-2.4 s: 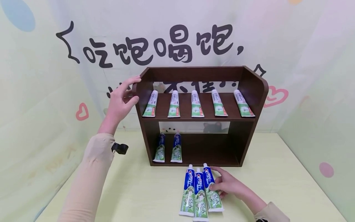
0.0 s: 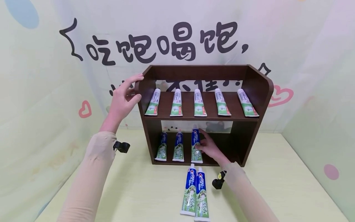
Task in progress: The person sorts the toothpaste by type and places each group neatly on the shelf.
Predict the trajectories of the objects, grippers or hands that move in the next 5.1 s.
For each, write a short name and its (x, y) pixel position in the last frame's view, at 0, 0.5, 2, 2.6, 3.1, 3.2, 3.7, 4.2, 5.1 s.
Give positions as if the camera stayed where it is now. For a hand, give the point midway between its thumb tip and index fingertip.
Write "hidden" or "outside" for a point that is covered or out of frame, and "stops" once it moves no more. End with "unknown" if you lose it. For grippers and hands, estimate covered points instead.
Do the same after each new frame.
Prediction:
right hand: (191, 136) (190, 138) (191, 142) (191, 142) (191, 143) (191, 143) (191, 144) (192, 142) (192, 151)

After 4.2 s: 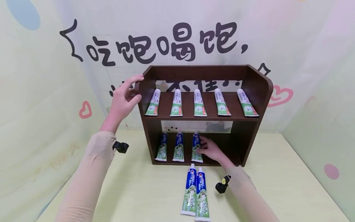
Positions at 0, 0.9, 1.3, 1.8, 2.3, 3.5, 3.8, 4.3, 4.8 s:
right hand: (192, 142) (192, 151) (194, 159) (195, 167) (196, 174) (195, 182) (194, 184) (191, 186) (191, 185)

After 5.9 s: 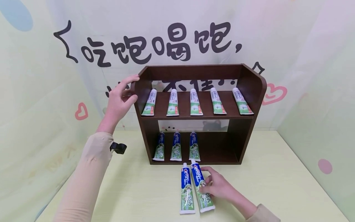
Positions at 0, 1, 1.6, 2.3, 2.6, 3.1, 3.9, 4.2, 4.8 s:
blue and green Crest toothpaste tube: (202, 187) (206, 168) (210, 154) (211, 144) (210, 143) (210, 144) (209, 146) stops
right hand: (193, 178) (199, 163) (204, 149) (206, 140) (205, 140) (205, 140) (202, 142) (202, 142) (203, 147)

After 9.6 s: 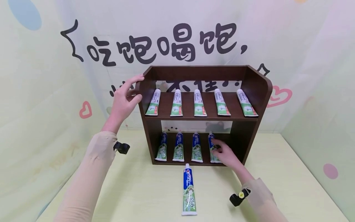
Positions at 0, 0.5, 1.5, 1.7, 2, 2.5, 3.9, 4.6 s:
right hand: (205, 145) (196, 153) (189, 168) (187, 173) (184, 178) (181, 183) (177, 189) (183, 186)

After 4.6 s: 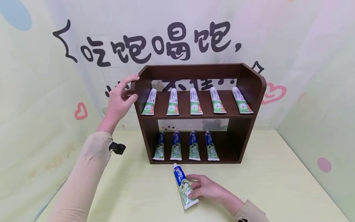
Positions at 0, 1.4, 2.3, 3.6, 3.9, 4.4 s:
blue and green Crest toothpaste tube: (184, 187) (201, 161) (208, 155) (228, 151) (230, 154) (230, 158)
right hand: (181, 185) (198, 166) (204, 159) (225, 156) (227, 161) (227, 164)

